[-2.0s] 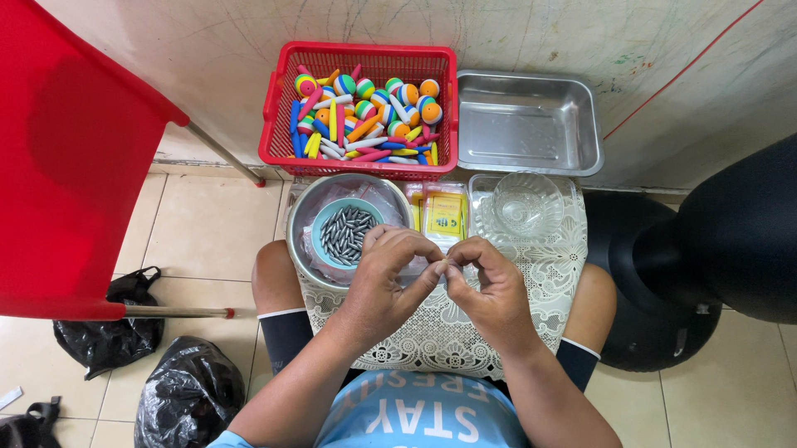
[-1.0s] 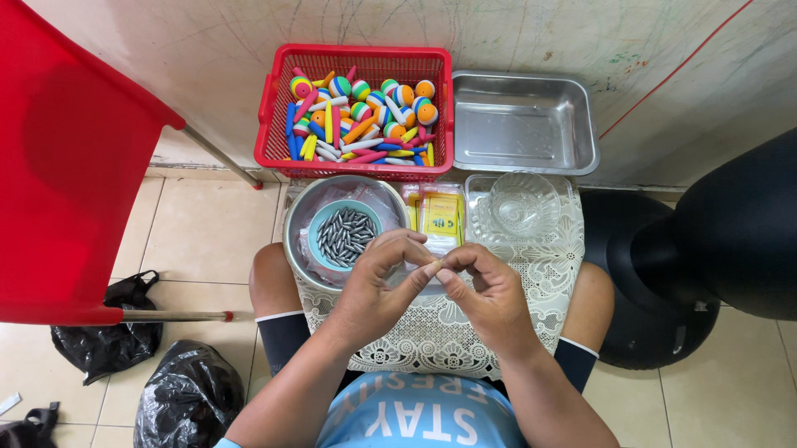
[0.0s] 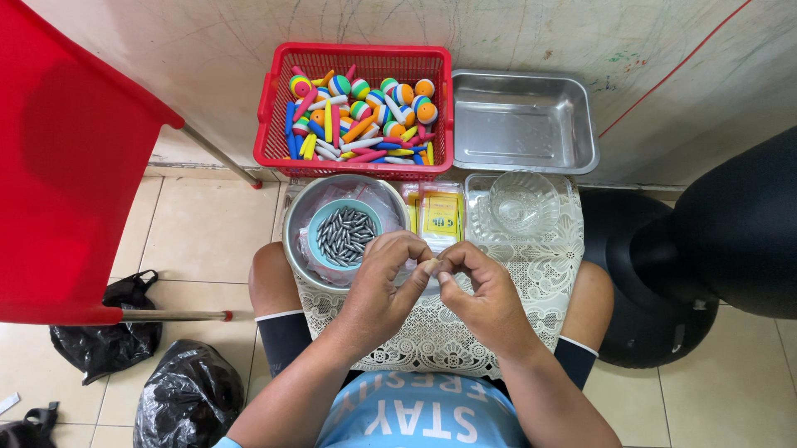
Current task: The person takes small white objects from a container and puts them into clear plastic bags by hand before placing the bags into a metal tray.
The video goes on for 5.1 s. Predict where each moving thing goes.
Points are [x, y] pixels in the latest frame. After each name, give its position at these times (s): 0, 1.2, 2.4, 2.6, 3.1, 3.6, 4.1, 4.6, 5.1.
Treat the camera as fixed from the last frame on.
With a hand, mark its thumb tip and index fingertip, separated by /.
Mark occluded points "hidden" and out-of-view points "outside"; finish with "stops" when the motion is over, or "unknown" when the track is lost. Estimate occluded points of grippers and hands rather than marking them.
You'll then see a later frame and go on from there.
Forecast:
clear plastic bag with a white float inside: [431, 276] [430, 276] [424, 267] [429, 267] [432, 253] [503, 89] [477, 104] [471, 107] [470, 109]
left hand: [433, 262]/[428, 268] [425, 265]/[417, 268] [411, 254]/[407, 259] [413, 258]/[411, 260] [421, 266]/[404, 235] [378, 255]/[366, 230] [377, 252]/[369, 231] [381, 254]/[372, 231] [388, 266]/[381, 245]
right hand: [439, 277]/[440, 278] [441, 287]/[441, 290] [441, 285]/[441, 288] [450, 280]/[444, 276] [450, 253]/[443, 252] [513, 94]/[514, 93] [485, 111]/[500, 110] [482, 116]/[479, 108] [476, 114]/[474, 110]

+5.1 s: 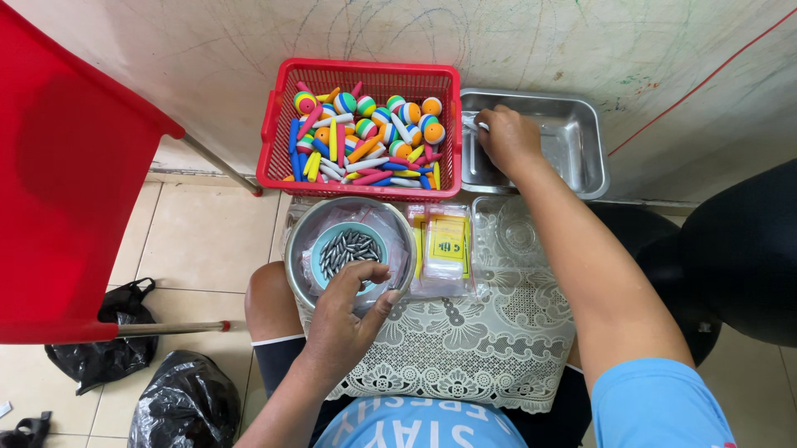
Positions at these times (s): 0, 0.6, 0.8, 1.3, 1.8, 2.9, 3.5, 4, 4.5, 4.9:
white foam float: hidden hidden hidden [387, 138] [353, 261] [360, 276] stops
small clear zip bag: hidden hidden hidden hidden hidden hidden [404, 228] [398, 243] [398, 274] [399, 287]
left hand: [393, 294]/[386, 271] [358, 286]/[354, 270] [348, 292]/[343, 279] [319, 290]/[318, 278] [316, 278]/[311, 266] [334, 284]/[331, 274] [335, 281]/[333, 271] [363, 292]/[362, 278] [391, 282]/[389, 284] [390, 276]/[392, 273]
right hand: [482, 129]/[480, 125] [418, 134]/[418, 125] [391, 151]/[386, 140] [405, 141]/[409, 138] [372, 266]/[372, 271] [392, 217]/[393, 211] [400, 212]/[401, 207] [420, 235]/[422, 214] [423, 290]/[421, 261] [409, 319]/[411, 309]

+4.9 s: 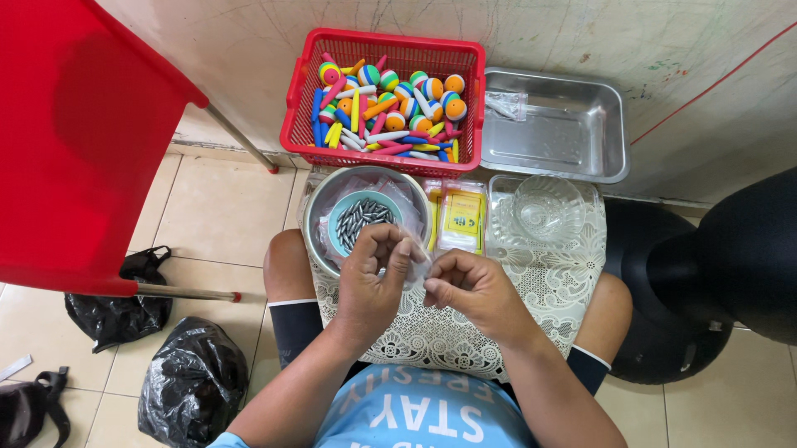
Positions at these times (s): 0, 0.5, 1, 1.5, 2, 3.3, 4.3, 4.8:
small clear zip bag: [415, 254] [442, 263] [439, 251] [441, 254] [435, 257] [450, 257] stops
left hand: [407, 241]/[409, 239] [429, 265]/[430, 260] [418, 247]/[414, 244] [420, 245]/[415, 246] [415, 247]/[411, 246] [453, 274]/[450, 236] [419, 253]/[415, 231] [422, 253]/[421, 248]
right hand: [422, 287]/[424, 278] [457, 255]/[453, 256] [464, 248]/[463, 241] [470, 244]/[469, 240] [466, 247]/[464, 247] [534, 266]/[509, 244] [480, 265]/[486, 261] [477, 267]/[478, 267]

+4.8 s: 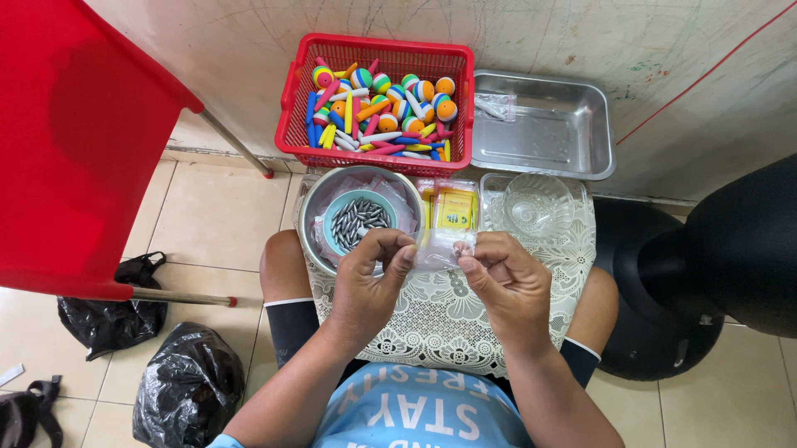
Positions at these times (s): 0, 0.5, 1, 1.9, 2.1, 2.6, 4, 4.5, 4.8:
white foam float: [362, 231] [362, 231] [362, 231] [362, 231] [362, 231] [371, 234] [427, 227] [436, 235] [437, 237]
small clear zip bag: [441, 249] [436, 248] [422, 254] [316, 226] [328, 234] [331, 230] [402, 245] [407, 250] [408, 250]
left hand: [415, 248]/[414, 243] [397, 234]/[398, 233] [440, 269]/[436, 224] [333, 228]/[316, 197] [359, 242]/[326, 200] [365, 246]/[330, 200] [435, 249]/[414, 201] [441, 259]/[422, 210] [437, 257]/[420, 207]
right hand: [468, 261]/[469, 260] [468, 258]/[466, 254] [433, 276]/[423, 268] [437, 249]/[430, 238] [395, 256]/[398, 244] [381, 260]/[388, 254] [449, 244]/[446, 235] [445, 248]/[444, 243] [463, 247]/[459, 241]

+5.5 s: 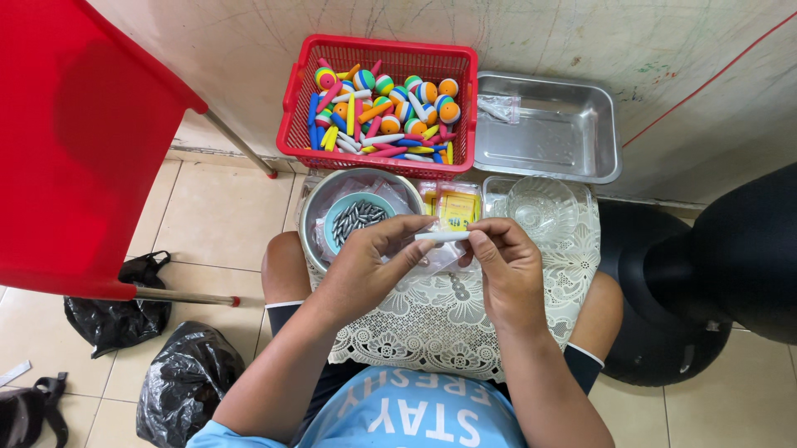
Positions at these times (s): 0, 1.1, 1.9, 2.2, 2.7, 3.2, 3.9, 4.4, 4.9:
white foam float: [443, 235] [440, 233] [431, 231] [428, 230] [425, 228] [422, 227] [421, 228] [425, 232] [426, 236]
small clear zip bag: [430, 254] [425, 234] [427, 234] [426, 234] [424, 231] [423, 231] [423, 232] [430, 237] [431, 241]
left hand: [429, 246]/[438, 220] [450, 238]/[452, 226] [461, 243]/[459, 230] [462, 244]/[461, 233] [462, 243]/[458, 230] [456, 241]/[454, 229] [454, 240]/[448, 237] [449, 238]/[449, 244] [450, 242]/[451, 247]
right hand: [474, 233]/[471, 229] [456, 251]/[464, 239] [461, 260]/[460, 254] [462, 261]/[460, 254] [462, 259]/[457, 253] [456, 257]/[466, 243] [457, 252]/[460, 251] [456, 253]/[459, 253] [450, 257]/[455, 260]

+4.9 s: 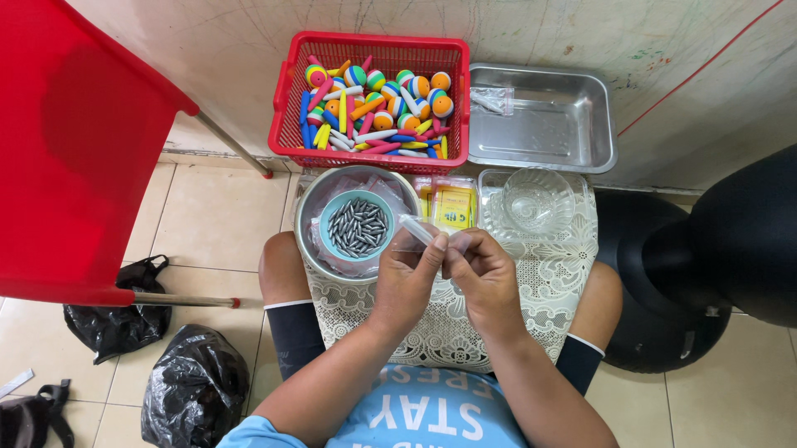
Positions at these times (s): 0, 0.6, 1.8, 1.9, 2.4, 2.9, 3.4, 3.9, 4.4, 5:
small clear zip bag: [426, 236] [428, 240] [447, 256] [447, 256] [449, 257] [440, 251] [435, 248] [432, 247] [425, 249] [403, 257]
left hand: [445, 237]/[446, 242] [444, 240]/[443, 237] [451, 243]/[449, 242] [451, 244]/[448, 243] [453, 245]/[450, 245] [441, 232]/[439, 234] [436, 225]/[434, 226] [435, 224]/[435, 225] [429, 228]/[428, 228] [401, 236]/[404, 242]
right hand: [446, 251]/[451, 255] [454, 251]/[453, 252] [458, 247]/[461, 246] [460, 248]/[462, 248] [458, 249]/[460, 252] [451, 249]/[452, 245] [447, 254]/[451, 250] [443, 258]/[445, 254] [444, 258]/[446, 249] [508, 100]/[522, 96]

